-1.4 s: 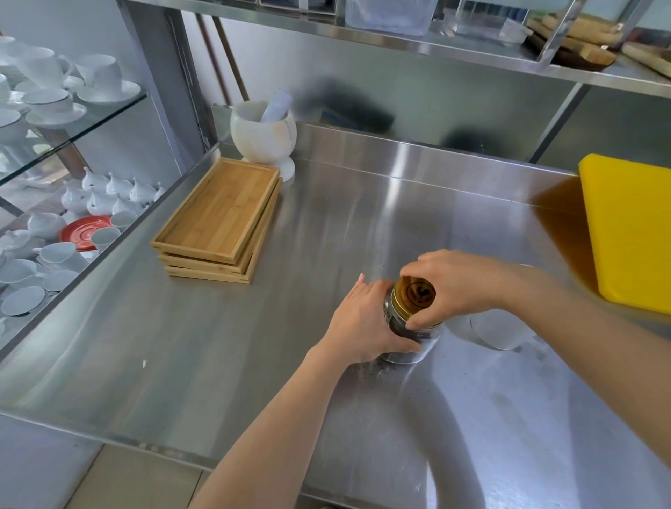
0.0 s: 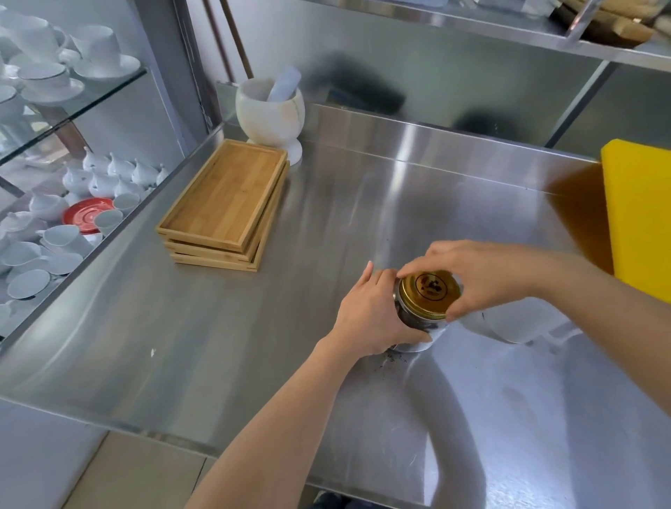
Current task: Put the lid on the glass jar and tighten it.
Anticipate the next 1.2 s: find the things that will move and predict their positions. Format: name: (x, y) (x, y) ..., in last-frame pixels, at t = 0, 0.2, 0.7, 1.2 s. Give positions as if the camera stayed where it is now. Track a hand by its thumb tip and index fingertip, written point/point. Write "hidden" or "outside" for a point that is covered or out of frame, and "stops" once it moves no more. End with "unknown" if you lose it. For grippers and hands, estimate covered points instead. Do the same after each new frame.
right hand: (434, 322)/(396, 277) (396, 301)/(436, 277) (407, 317)/(406, 271) (407, 315)/(411, 273)

